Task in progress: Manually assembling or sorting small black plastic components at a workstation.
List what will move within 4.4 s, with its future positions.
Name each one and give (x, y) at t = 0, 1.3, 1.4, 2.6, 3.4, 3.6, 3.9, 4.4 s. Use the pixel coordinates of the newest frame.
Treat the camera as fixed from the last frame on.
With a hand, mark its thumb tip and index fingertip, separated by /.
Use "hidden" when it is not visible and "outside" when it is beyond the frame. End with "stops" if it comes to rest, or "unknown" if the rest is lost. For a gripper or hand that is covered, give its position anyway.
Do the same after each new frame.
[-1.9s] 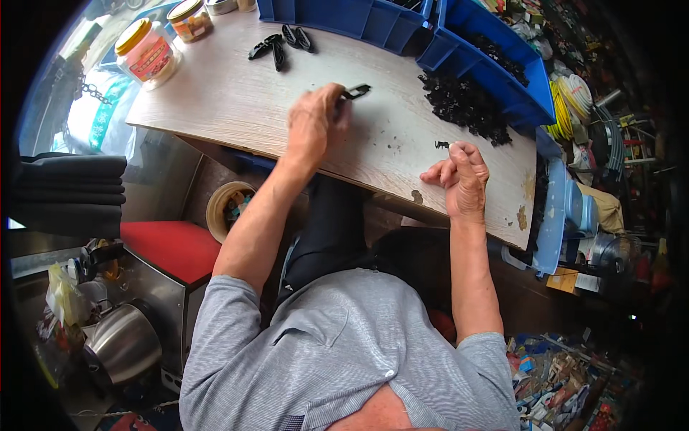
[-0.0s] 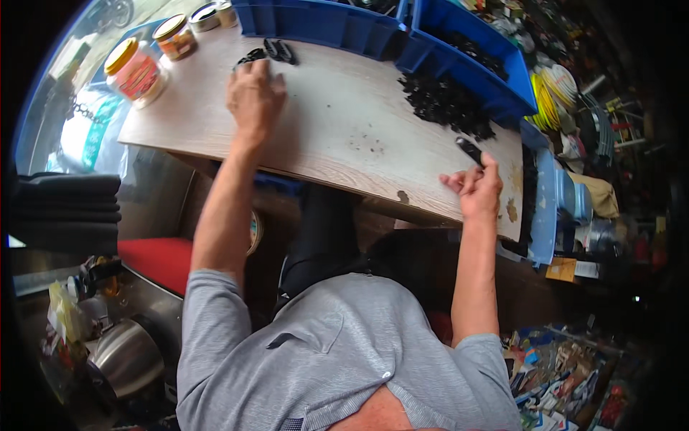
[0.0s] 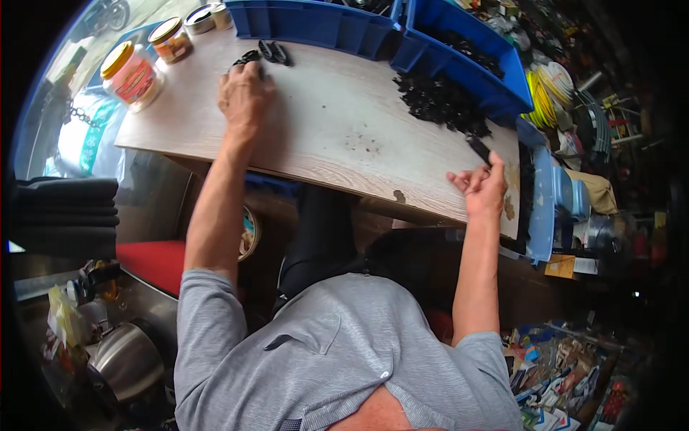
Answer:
black plastic hair clip: hidden (316, 97) (317, 96) (315, 98) (322, 96) (338, 111) (347, 123) (408, 157)
left hand: (269, 76)/(261, 65) (306, 94)/(298, 84) (305, 94)/(297, 86) (417, 144)/(417, 147) (330, 104)/(315, 95) (342, 132)/(337, 118) (341, 134)/(340, 119) (414, 161)/(414, 153)
right hand: (493, 154)/(482, 170) (453, 126)/(455, 130) (452, 125)/(454, 129) (423, 153)/(425, 145) (432, 151)/(431, 150) (432, 150)/(430, 150) (434, 148)/(431, 146) (428, 153)/(430, 146)

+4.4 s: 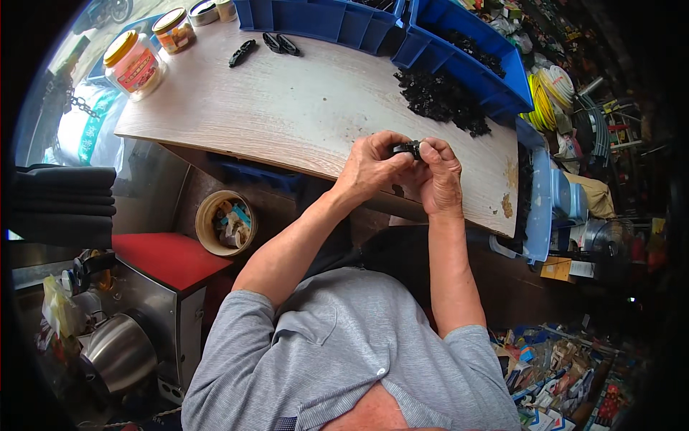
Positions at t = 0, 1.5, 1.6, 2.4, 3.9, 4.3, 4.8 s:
black plastic hair clip: (242, 53) (259, 59) (278, 68) (302, 88) stops
left hand: (412, 155)/(412, 146) (251, 65)/(244, 62) (265, 76)/(259, 70) (291, 97)/(285, 86) (433, 141)/(439, 129) (435, 141)/(433, 141) (388, 125)/(381, 113)
right hand: (427, 146)/(428, 140) (483, 140)/(480, 144) (464, 133)/(465, 135) (445, 118)/(446, 121) (446, 141)/(441, 150) (449, 141)/(439, 148) (438, 147)/(438, 146)

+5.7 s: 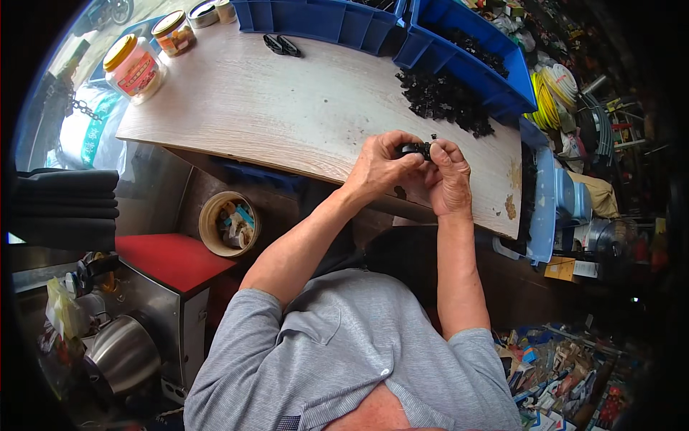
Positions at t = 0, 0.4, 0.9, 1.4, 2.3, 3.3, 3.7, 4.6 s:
black plastic hair clip: (412, 150) (406, 148) (418, 157) (520, 160) hidden hidden hidden hidden
black plastic hair clip: (273, 45) (273, 45) (273, 45) (273, 45) (273, 45) (274, 48) (297, 64) (419, 154)
small black plastic insert: (434, 136) (434, 136) (434, 136) (440, 148) (434, 149) stops
left hand: (419, 157)/(420, 147) (421, 149)/(417, 148) (414, 145)/(415, 150) (436, 143)/(437, 137) (432, 149)/(431, 148) (267, 54)/(277, 34) (291, 74)/(293, 58) (423, 162)/(421, 149)
right hand: (436, 148)/(436, 143) (431, 143)/(431, 140) (426, 147)/(427, 163) (527, 164)/(516, 171) (442, 148)/(441, 146) (448, 149)/(445, 153) (451, 148)/(447, 151) (445, 148)/(443, 145)

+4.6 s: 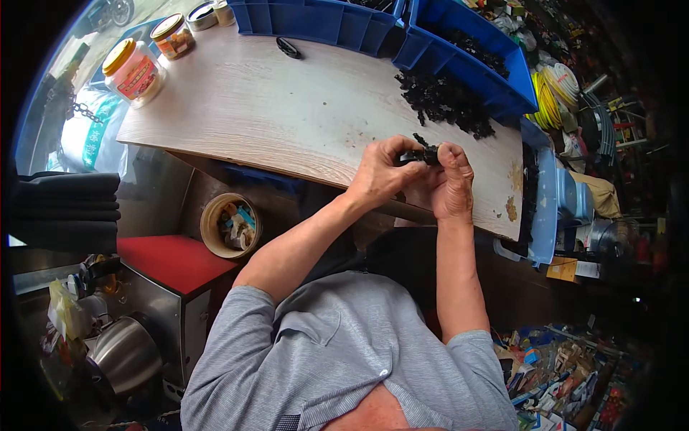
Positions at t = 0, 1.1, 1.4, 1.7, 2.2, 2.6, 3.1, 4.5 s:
black plastic hair clip: (418, 156) (433, 163) (527, 166) hidden hidden hidden hidden hidden
black plastic hair clip: (289, 48) (289, 48) (289, 48) (289, 48) (289, 48) (289, 48) (291, 55) (406, 147)
small black plastic insert: (420, 140) (420, 140) (423, 143) (429, 143) (436, 158) (431, 151) (435, 157) (434, 149)
left hand: (422, 164)/(419, 151) (421, 157)/(422, 156) (418, 137)/(423, 131) (419, 148)/(423, 143) (432, 158)/(430, 158) (424, 148)/(422, 149) (287, 62)/(297, 44) (404, 154)/(403, 141)
right hand: (444, 150)/(442, 147) (443, 157)/(440, 172) (537, 170)/(523, 177) (499, 162)/(490, 162) (443, 154)/(439, 155) (442, 153)/(437, 147) (446, 154)/(443, 158) (444, 152)/(440, 150)

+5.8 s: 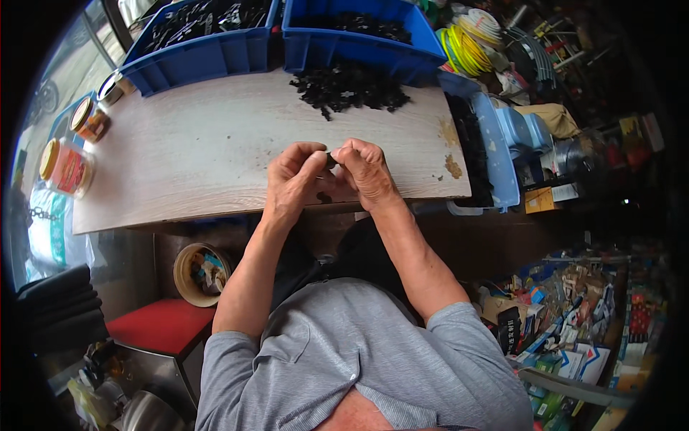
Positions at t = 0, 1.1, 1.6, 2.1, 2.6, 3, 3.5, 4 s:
left hand: (317, 152)/(324, 149) (326, 169)/(330, 160) (324, 167)/(327, 161) (329, 168)/(330, 159) (336, 163)/(333, 156) (341, 179)/(337, 170) (258, 269)/(256, 267) (230, 261)/(229, 259)
right hand: (338, 149)/(342, 163) (411, 142)/(405, 143) (408, 146)/(403, 148) (412, 146)/(408, 148) (412, 143)/(407, 144) (422, 140)/(417, 138) (412, 128)/(406, 132) (348, 118)/(346, 119)

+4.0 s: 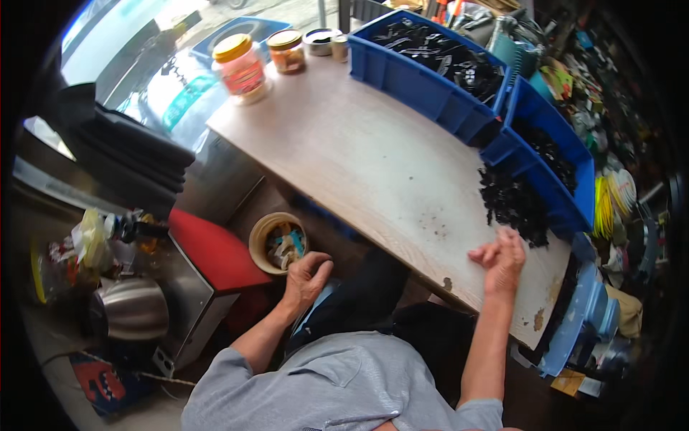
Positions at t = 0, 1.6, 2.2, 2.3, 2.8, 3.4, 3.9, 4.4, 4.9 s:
bunch of black plastic hair clips: hidden hidden hidden hidden hidden (418, 38) (421, 17) (392, 2) (345, 61)
left hand: (329, 264)/(329, 261) (427, 63)/(423, 32) (422, 59)/(423, 37) (418, 59)/(420, 37) (419, 59)/(422, 38) (426, 50)/(420, 29) (433, 30)/(421, 9) (417, 3)/outside (364, 64)/(333, 40)
right hand: (503, 232)/(500, 230) (472, 179)/(465, 179) (475, 178)/(466, 179) unknown

